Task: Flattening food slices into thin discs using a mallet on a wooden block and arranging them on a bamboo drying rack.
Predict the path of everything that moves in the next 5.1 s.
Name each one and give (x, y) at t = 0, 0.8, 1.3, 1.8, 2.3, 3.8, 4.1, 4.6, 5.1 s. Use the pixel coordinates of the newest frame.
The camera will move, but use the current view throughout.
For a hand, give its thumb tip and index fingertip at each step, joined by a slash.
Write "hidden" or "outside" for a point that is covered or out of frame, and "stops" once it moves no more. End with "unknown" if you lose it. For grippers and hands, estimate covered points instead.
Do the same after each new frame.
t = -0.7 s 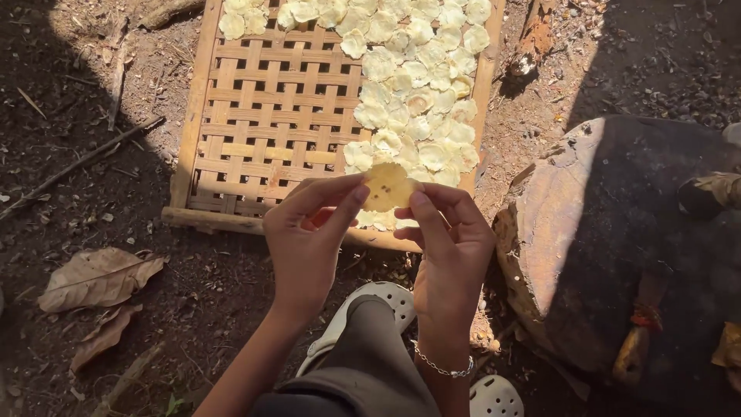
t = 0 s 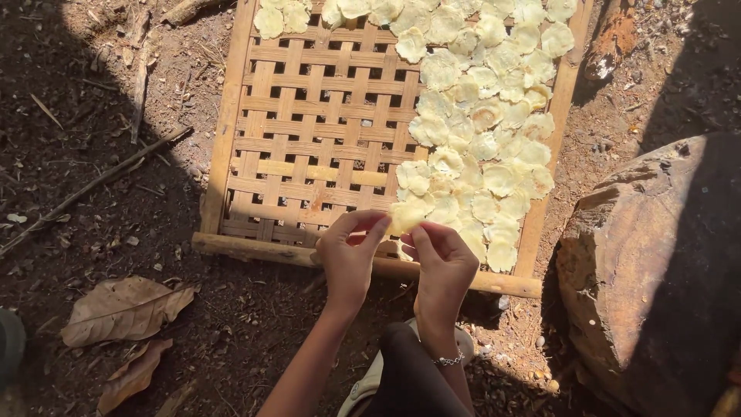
thin pale yellow food disc: (406, 217) (411, 200) stops
left hand: (386, 219)/(384, 215) (394, 168)/(383, 144) (489, 219)/(478, 162) outside outside outside outside outside outside
right hand: (419, 228)/(418, 222) (443, 172)/(454, 159) (490, 217)/(533, 174) outside outside outside outside outside outside

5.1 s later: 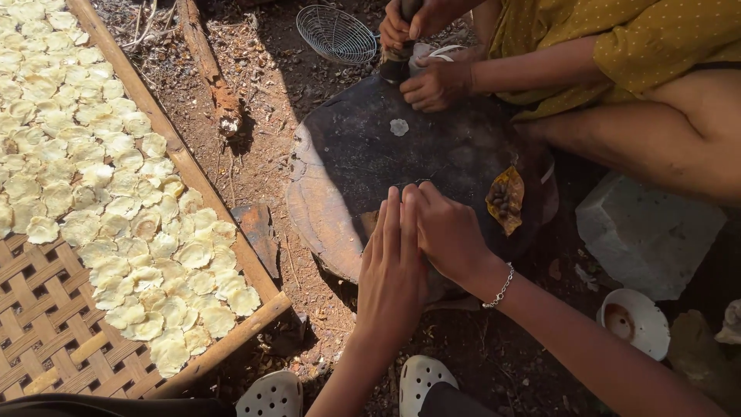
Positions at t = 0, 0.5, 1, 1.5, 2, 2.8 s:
wooden-handled scraper with red band: (369, 224) hidden hidden hidden hidden (410, 218)
left hand: (416, 251)/(405, 196) (422, 235)/(423, 194) (399, 232)/(394, 200) (442, 230)/(406, 191) (432, 226)/(408, 191) (421, 246)/(415, 223)
right hand: (403, 210)/(408, 200) (418, 227)/(413, 204) (403, 245)/(400, 215) (396, 243)/(401, 215) (394, 240)/(398, 213) (428, 258)/(429, 217)

